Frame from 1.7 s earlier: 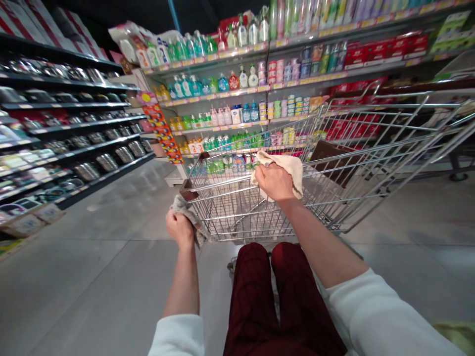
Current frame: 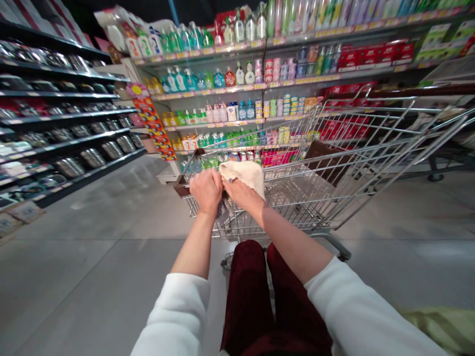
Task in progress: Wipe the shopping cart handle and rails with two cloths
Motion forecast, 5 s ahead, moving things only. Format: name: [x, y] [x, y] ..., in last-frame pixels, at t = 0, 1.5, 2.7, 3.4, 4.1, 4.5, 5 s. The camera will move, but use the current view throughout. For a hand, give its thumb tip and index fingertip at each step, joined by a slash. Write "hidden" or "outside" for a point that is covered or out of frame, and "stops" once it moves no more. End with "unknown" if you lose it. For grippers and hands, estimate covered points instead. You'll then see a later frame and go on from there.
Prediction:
cream cloth: [246, 176] [300, 161] outside [345, 148] [269, 158] [317, 154] [309, 153]
grey dotted cloth: [222, 208] [263, 194] [247, 194] [249, 198] stops
metal wire shopping cart: [301, 180] [274, 179] [266, 183] stops
left hand: [213, 171]/[214, 180] [261, 158]/[259, 165] [246, 161]/[246, 170] stops
right hand: [226, 185]/[221, 179] [275, 158]/[276, 163] outside [364, 137]/[357, 148] [265, 158]/[270, 160] [332, 149]/[332, 153] [323, 145]/[321, 154]

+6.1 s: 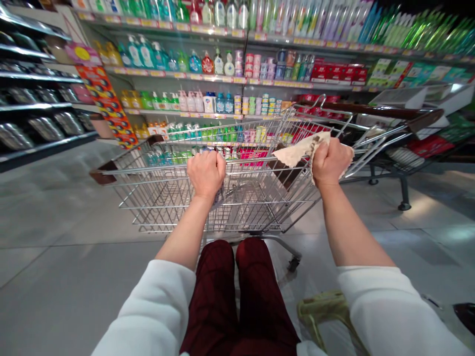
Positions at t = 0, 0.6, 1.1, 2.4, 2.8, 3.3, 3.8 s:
cream cloth: [306, 148] [240, 151] [256, 153] [261, 152] [232, 153] [273, 152] [307, 147]
right hand: [323, 144]/[317, 150] [244, 152]/[248, 156] [264, 154]/[268, 153] [271, 147]/[271, 153] [228, 154]/[234, 155] [281, 154]/[284, 150] [318, 146]/[312, 148]

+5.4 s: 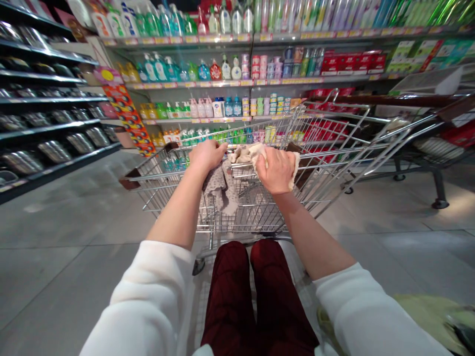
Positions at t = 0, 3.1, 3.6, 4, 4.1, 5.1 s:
grey dotted cloth: [220, 185] [221, 181] [221, 181] [221, 181] [221, 181] [224, 175]

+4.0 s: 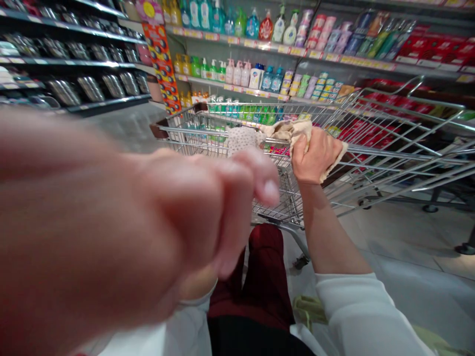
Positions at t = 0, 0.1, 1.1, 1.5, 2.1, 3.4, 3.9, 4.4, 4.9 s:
cream cloth: [298, 133] [301, 134] [292, 125] [295, 122] [265, 176] hidden hidden [332, 194] [317, 191]
grey dotted cloth: [242, 141] [243, 142] [249, 149] [255, 143] [255, 124] [270, 182] [281, 181] [297, 181] [303, 194]
metal wire shopping cart: [286, 166] [284, 170] [283, 160] [281, 152] [287, 148] [293, 145] stops
right hand: [302, 137]/[305, 134] [301, 137]/[304, 134] [295, 128]/[296, 126] [294, 125]/[295, 120] [269, 179]/[266, 178] unknown

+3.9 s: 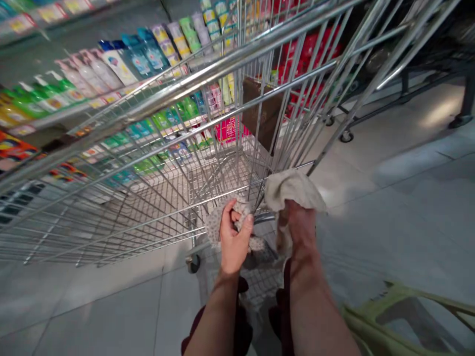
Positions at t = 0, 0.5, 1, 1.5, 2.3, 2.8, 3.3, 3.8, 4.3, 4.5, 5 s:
cream cloth: hidden [312, 193] [289, 204] [313, 183] [295, 190] [296, 215] [316, 193] [288, 214] [291, 201] [279, 209] [282, 215]
grey dotted cloth: [229, 221] [249, 211] [273, 214] [285, 188] [279, 195] [280, 217] [295, 208] [279, 225] [272, 216] [270, 219] [249, 223]
left hand: [246, 217]/[237, 203] [257, 210]/[251, 213] [281, 223]/[283, 204] [284, 204]/[275, 188] [281, 211]/[273, 196] [288, 232]/[279, 217] [295, 232]/[284, 205] [285, 238]/[282, 225] [268, 226]/[260, 204] [266, 227]/[260, 205] [243, 230]/[232, 227]

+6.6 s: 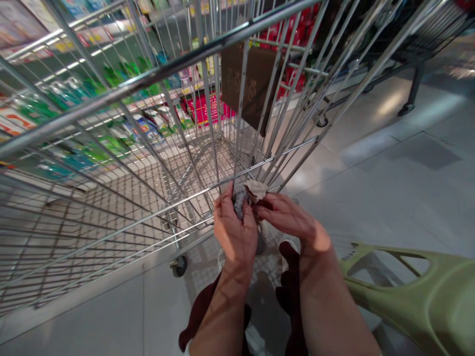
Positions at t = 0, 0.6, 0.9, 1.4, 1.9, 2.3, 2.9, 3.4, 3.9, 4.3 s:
cream cloth: [256, 190] [264, 177] [253, 181] [252, 198] [242, 184] [241, 199] [236, 188] [229, 202] [224, 199] [225, 200]
grey dotted cloth: [240, 203] [237, 198] [235, 205] [235, 206] [236, 204] [236, 216] [225, 212] [211, 223] [218, 215] [201, 221]
left hand: [242, 202]/[231, 183] [241, 200]/[233, 191] [239, 202]/[233, 192] [237, 204]/[234, 195] [236, 205]/[232, 192] [235, 212]/[231, 210] [227, 209]/[224, 203] [204, 216]/[205, 215] [221, 215]/[219, 208] [200, 222]/[195, 213]
right hand: [255, 210]/[254, 215] [255, 190]/[251, 179] [250, 196]/[243, 195] [252, 208]/[241, 209] [244, 203]/[233, 195] [244, 211]/[238, 208] [240, 206]/[228, 205] [225, 209]/[226, 211] [232, 222]/[223, 227] [223, 214]/[215, 205]

